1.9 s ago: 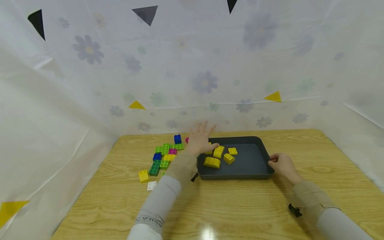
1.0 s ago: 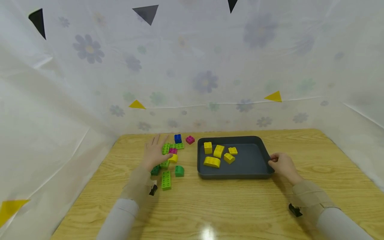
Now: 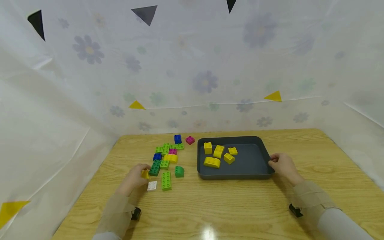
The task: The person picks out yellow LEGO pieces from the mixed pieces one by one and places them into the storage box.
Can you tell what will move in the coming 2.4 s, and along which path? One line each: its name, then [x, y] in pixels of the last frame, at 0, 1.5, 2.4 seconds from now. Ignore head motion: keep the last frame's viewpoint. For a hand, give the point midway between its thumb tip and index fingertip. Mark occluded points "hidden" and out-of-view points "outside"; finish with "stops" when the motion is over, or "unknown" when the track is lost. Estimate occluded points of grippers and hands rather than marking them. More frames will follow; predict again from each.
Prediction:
yellow square brick: [145, 175] [153, 155] hidden
left hand: [150, 175] [158, 156] unknown

